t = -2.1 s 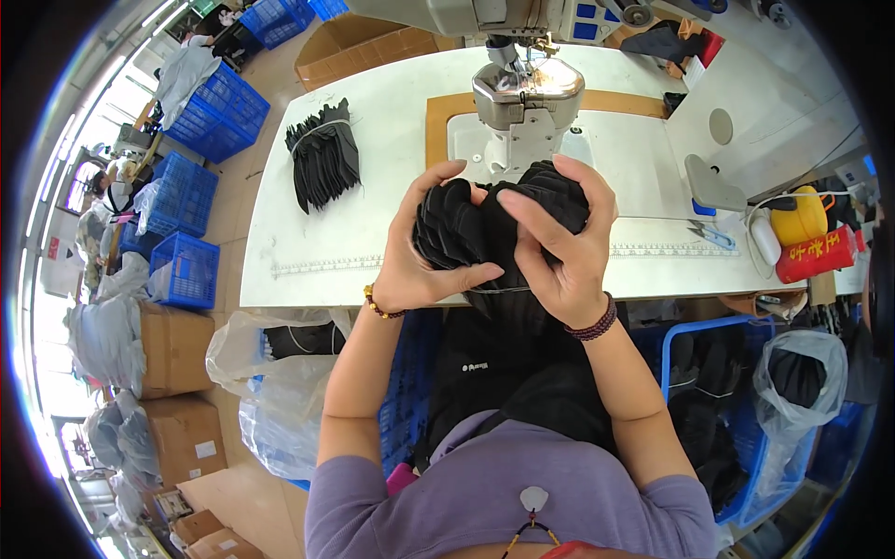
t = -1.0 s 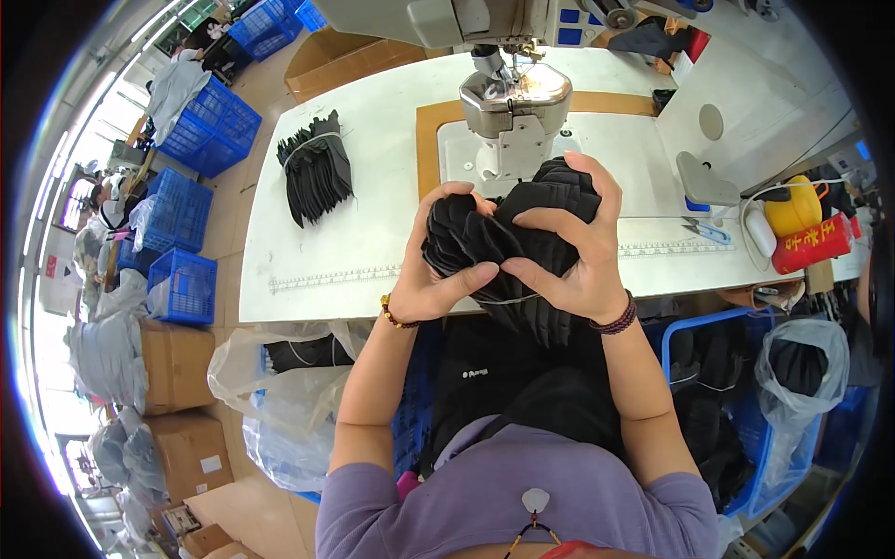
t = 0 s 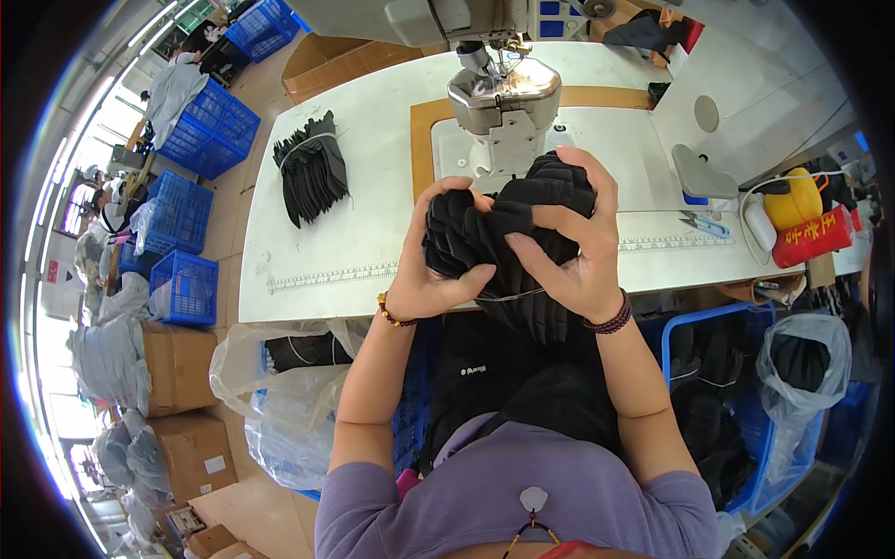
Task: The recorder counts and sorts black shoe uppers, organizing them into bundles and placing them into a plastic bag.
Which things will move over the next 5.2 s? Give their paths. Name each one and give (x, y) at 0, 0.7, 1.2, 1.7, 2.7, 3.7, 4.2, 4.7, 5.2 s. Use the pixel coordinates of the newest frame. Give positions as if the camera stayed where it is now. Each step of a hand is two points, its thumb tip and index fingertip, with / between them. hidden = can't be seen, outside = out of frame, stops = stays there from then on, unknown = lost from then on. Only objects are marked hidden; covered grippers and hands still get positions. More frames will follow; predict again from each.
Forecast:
left hand: (492, 273)/(464, 178) (490, 273)/(466, 173) (491, 274)/(467, 172) (491, 274)/(466, 173) (475, 287)/(457, 177) (480, 285)/(462, 180) (484, 288)/(466, 191) (487, 297)/(467, 193) (503, 301)/(478, 200)
right hand: (513, 245)/(519, 218) (508, 251)/(517, 222) (512, 252)/(518, 222) (520, 245)/(517, 224) (507, 244)/(509, 228) (512, 243)/(520, 226) (510, 238)/(508, 220) (505, 251)/(512, 231) (505, 261)/(511, 228)

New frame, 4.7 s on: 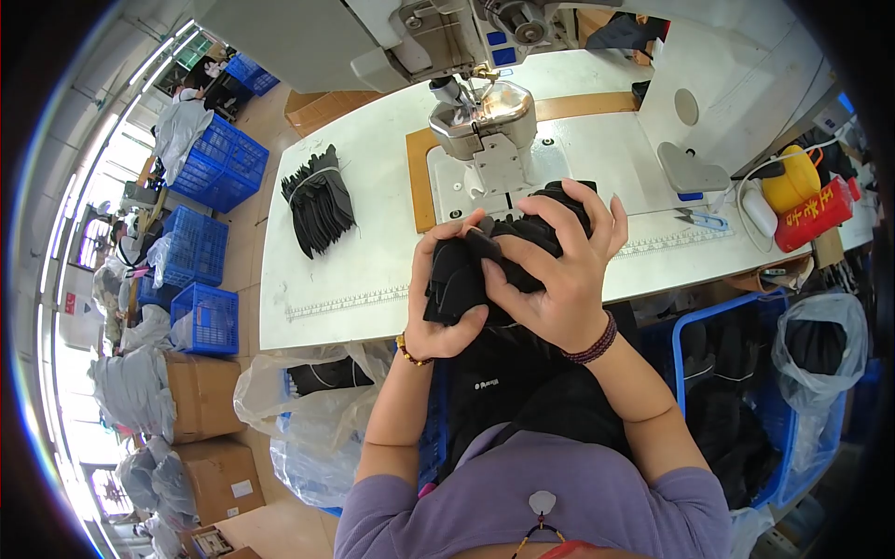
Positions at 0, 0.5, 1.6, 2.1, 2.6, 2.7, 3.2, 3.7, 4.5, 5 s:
left hand: (482, 314)/(455, 219) (498, 316)/(465, 224) (500, 298)/(461, 220) (476, 291)/(426, 215) (483, 290)/(438, 212) (486, 290)/(438, 211) (491, 296)/(458, 223) (493, 292)/(462, 217) (498, 300)/(469, 222) (500, 304)/(470, 226)
right hand: (495, 269)/(499, 250) (495, 279)/(498, 247) (514, 259)/(511, 241) (516, 261)/(499, 239) (502, 264)/(507, 244) (500, 264)/(504, 246) (496, 266)/(494, 245) (497, 265)/(499, 244) (488, 282)/(496, 257) (498, 270)/(491, 250)

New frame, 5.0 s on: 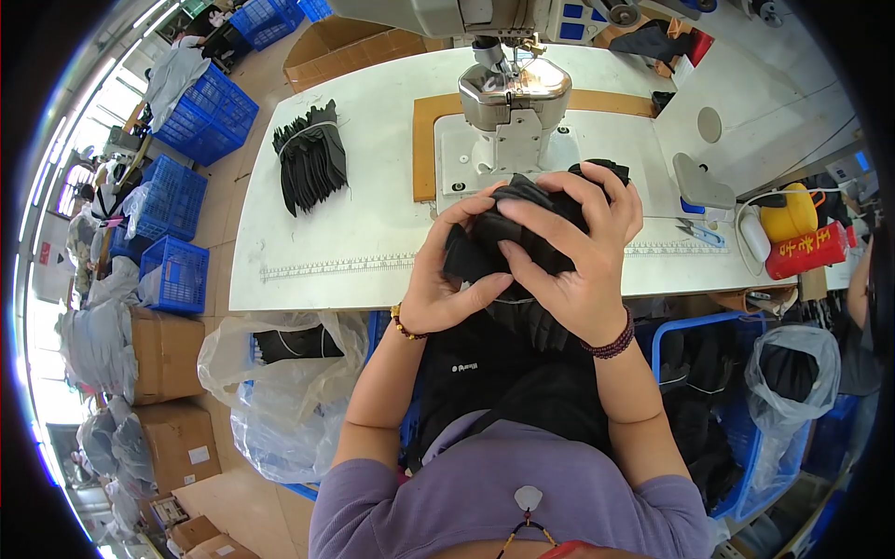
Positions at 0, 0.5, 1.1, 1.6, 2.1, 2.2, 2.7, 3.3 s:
tied bundle of black shoe uppers: (531, 243) (536, 245) (536, 250) (536, 252) (536, 250) (536, 250) (538, 247) (550, 237)
left hand: (507, 285)/(488, 198) (513, 292)/(471, 226) (526, 305)/(479, 224) (511, 284)/(483, 214) (504, 283)/(475, 199) (508, 284)/(476, 198) (498, 283)/(479, 187) (514, 288)/(487, 188)
right hand: (509, 249)/(508, 227) (513, 273)/(507, 245) (521, 262)/(517, 242) (522, 261)/(519, 243) (523, 253)/(509, 238) (520, 255)/(511, 242) (504, 258)/(508, 237) (571, 259)/(583, 212)

